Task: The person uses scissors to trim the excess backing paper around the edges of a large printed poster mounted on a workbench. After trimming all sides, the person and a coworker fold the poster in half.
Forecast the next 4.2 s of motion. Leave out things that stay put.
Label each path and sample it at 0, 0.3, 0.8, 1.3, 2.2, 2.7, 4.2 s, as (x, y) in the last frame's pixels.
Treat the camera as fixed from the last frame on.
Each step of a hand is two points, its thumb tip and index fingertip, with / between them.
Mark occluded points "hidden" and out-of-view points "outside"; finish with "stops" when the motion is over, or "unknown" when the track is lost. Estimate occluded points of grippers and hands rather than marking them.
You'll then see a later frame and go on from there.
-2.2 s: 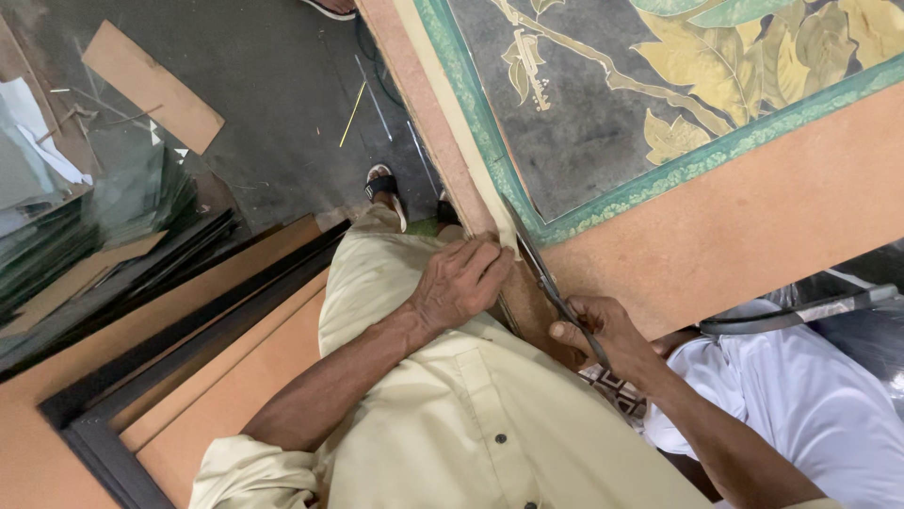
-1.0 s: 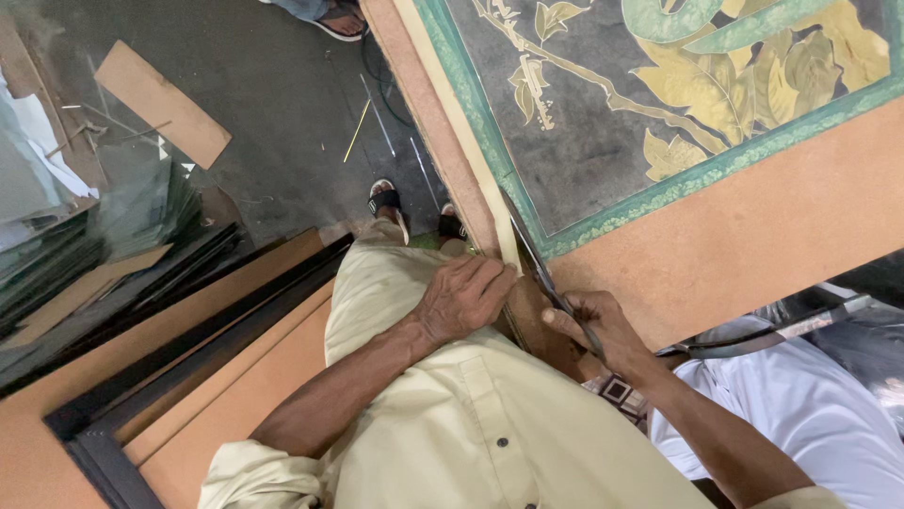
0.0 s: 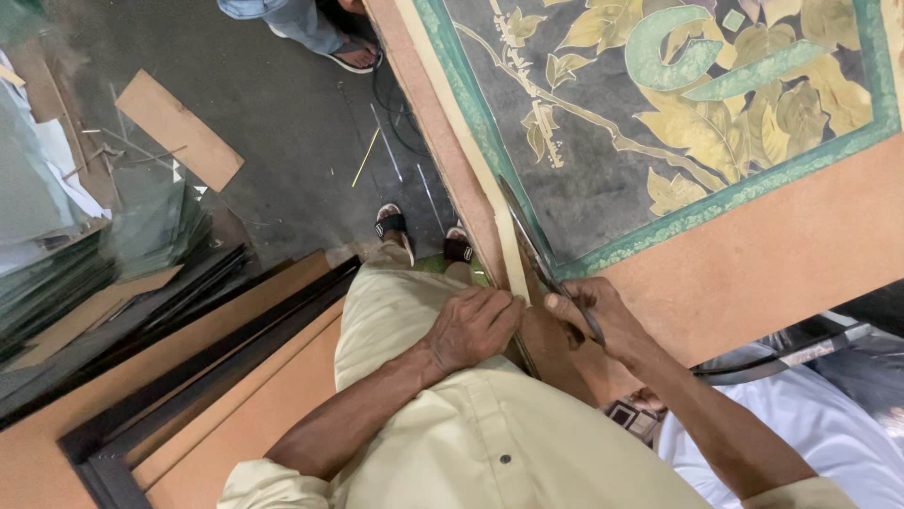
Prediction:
large black-handled scissors: (542, 264) (538, 258) (530, 241) (525, 229) (506, 190) (498, 165) (480, 148)
long cream paper strip: (469, 148) (467, 144) (466, 141) (465, 136) (455, 120) (451, 106) (418, 44)
left hand: (518, 311)/(518, 302) (518, 311)/(517, 301) (517, 319)/(519, 305) (511, 322)/(515, 307) (499, 328)/(507, 309) (500, 328)/(507, 312) (440, 125)/(429, 98)
right hand: (546, 299)/(567, 321) (538, 297)/(568, 319) (532, 275)/(554, 300) (527, 259)/(550, 288) (499, 219)/(523, 250) (493, 192)/(519, 227) (478, 178)/(502, 212)

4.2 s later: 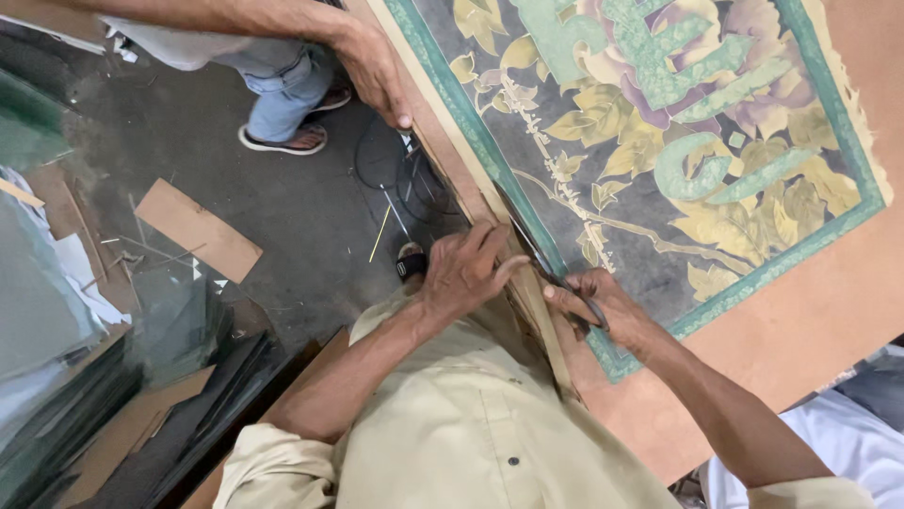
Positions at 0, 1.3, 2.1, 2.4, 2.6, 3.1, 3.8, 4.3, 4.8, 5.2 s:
large black-handled scissors: (541, 263) (533, 240) (514, 211) (510, 207) (501, 194) (503, 191) (498, 184) (486, 164) (473, 145) (461, 122)
long cream paper strip: (490, 195) (474, 164) (459, 139) (452, 129) (447, 118) (448, 119) (439, 108) (432, 94) (425, 85) (421, 76)
left hand: (516, 258)/(504, 238) (493, 249)/(491, 239) (486, 255)/(484, 245) (480, 255)/(481, 243) (477, 258)/(477, 245) (472, 255)/(469, 246) (472, 256)/(468, 250) (466, 259)/(460, 254) (463, 262)/(456, 255) (461, 271)/(460, 257)
right hand: (545, 292)/(568, 316) (533, 270)/(557, 292) (516, 240)/(544, 262) (512, 239)/(538, 262) (504, 225)/(531, 250) (513, 216)/(537, 247) (503, 211)/(528, 238) (488, 192)/(519, 222) (474, 174)/(504, 204) (468, 143)/(494, 181)

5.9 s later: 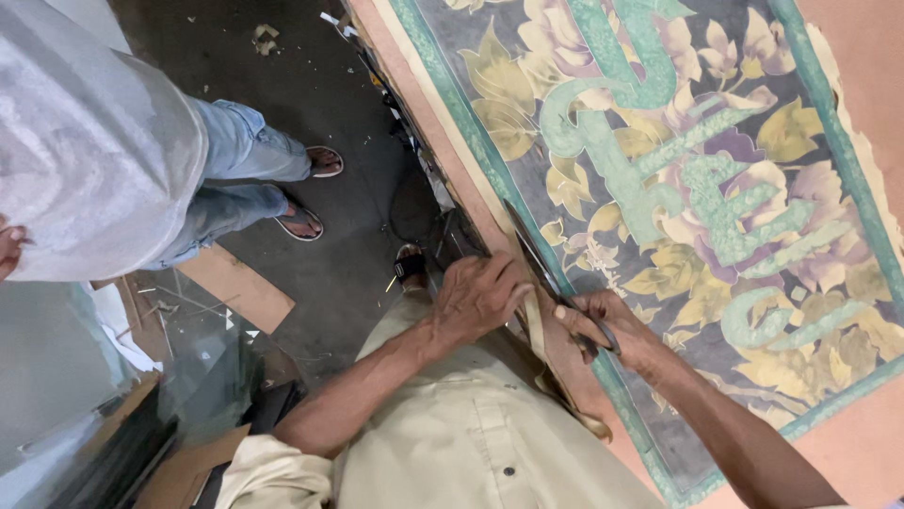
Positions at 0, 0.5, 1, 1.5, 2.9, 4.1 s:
large black-handled scissors: (545, 277) (543, 272) (536, 262) (527, 238) (505, 200) (482, 159)
long cream paper strip: (497, 212) (496, 207) (485, 191) (482, 176) (455, 137) (438, 107)
left hand: (526, 283)/(516, 271) (516, 274)/(517, 265) (506, 278)/(507, 268) (505, 283)/(503, 274) (498, 284)/(494, 278) (490, 292)/(480, 291)
right hand: (558, 308)/(579, 334) (551, 300)/(571, 320) (539, 289)/(566, 314) (536, 264)/(560, 292) (508, 230)/(537, 261) (485, 184)/(513, 221)

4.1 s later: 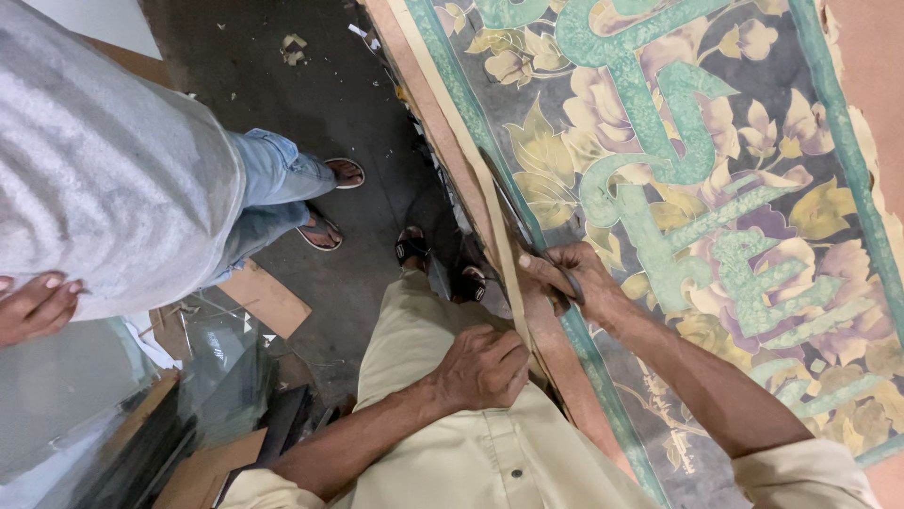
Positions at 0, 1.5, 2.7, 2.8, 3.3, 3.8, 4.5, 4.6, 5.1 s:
large black-handled scissors: (523, 233) (511, 207) (497, 171) (495, 169) (484, 147) (478, 129) (467, 106) (464, 97) (461, 99)
long cream paper strip: (486, 182) (469, 145) (456, 113) (455, 114) (446, 100) (437, 87) (425, 64) (423, 59) (419, 41)
left hand: (522, 366)/(514, 365) (478, 229)/(468, 225) (470, 234)/(461, 232) (470, 236)/(460, 232) (466, 238)/(457, 234) (460, 239)/(452, 238) (453, 243)/(448, 234) (454, 244)/(447, 236) (458, 244)/(439, 235)
right hand: (525, 260)/(547, 293) (512, 238)/(540, 266) (498, 197)/(522, 230) (495, 199)/(524, 231) (487, 173)/(515, 208) (482, 157)/(507, 194) (471, 130)/(488, 169) (467, 120)/(486, 159) (463, 122)/(484, 164)

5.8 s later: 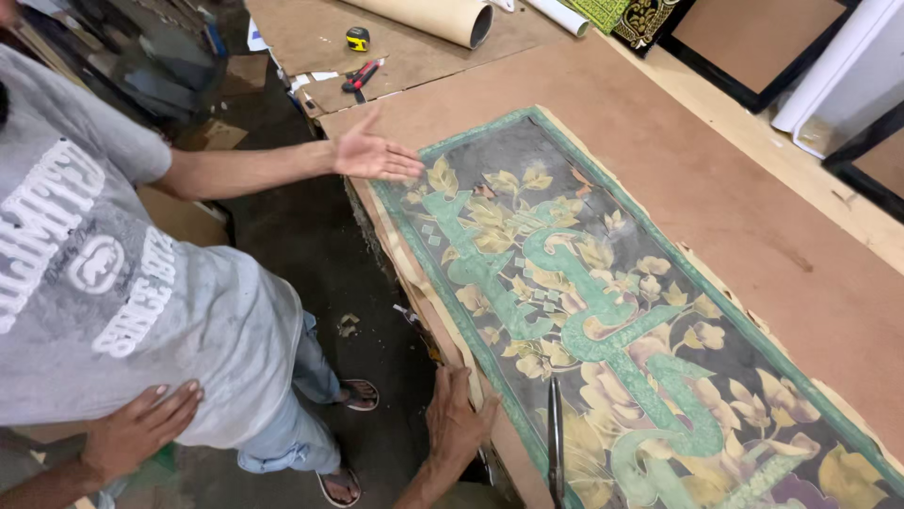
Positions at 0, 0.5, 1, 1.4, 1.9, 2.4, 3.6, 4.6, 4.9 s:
large black-handled scissors: (557, 464) (556, 450) (498, 376) (486, 348) (482, 348) (472, 329) (467, 320) (558, 437) (594, 480)
long cream paper strip: (468, 361) (461, 345) (454, 328) (457, 328) (456, 327) (449, 317) (442, 309) (280, 350) (222, 402)
left hand: (493, 401)/(468, 374) (471, 376)/(460, 370) (459, 373)/(450, 368) (457, 376)/(450, 370) (455, 374)/(449, 369) (454, 376)/(447, 372) (440, 379)/(435, 374) (279, 361)/(277, 364) (224, 419)/(219, 426)
right hand: (559, 464)/(565, 479) (576, 500)/outside (517, 418)/(543, 450) (502, 386)/(523, 420) (495, 390)/(524, 416) (488, 367)/(508, 396) (481, 359)/(503, 387) (608, 486)/outside outside

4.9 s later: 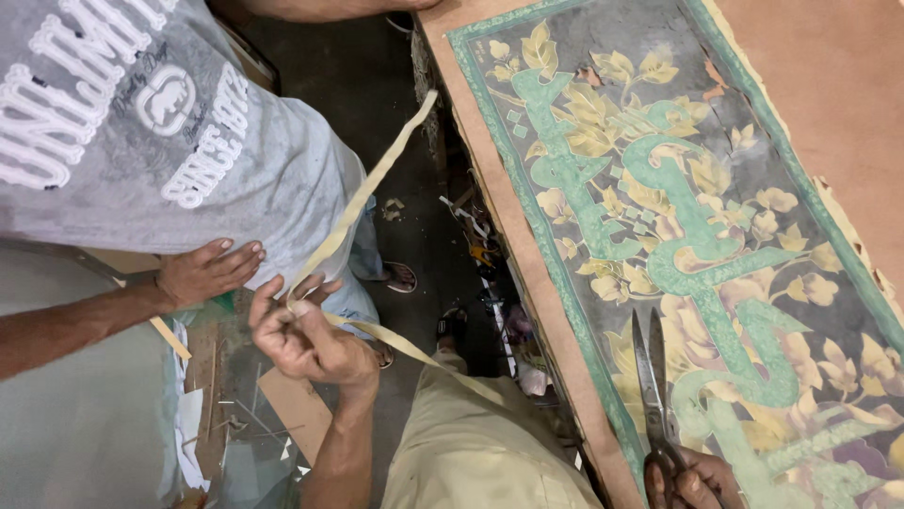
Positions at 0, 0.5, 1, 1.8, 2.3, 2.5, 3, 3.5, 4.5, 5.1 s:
large black-handled scissors: (657, 420) outside outside outside outside outside outside outside stops
long cream paper strip: (298, 287) (416, 372) (481, 392) outside outside outside outside outside outside outside
left hand: (300, 305)/(295, 309) (433, 401)/(419, 397) (493, 389)/(492, 384) outside outside outside outside outside outside outside
right hand: (696, 475)/(662, 484) outside outside outside outside outside outside outside outside outside

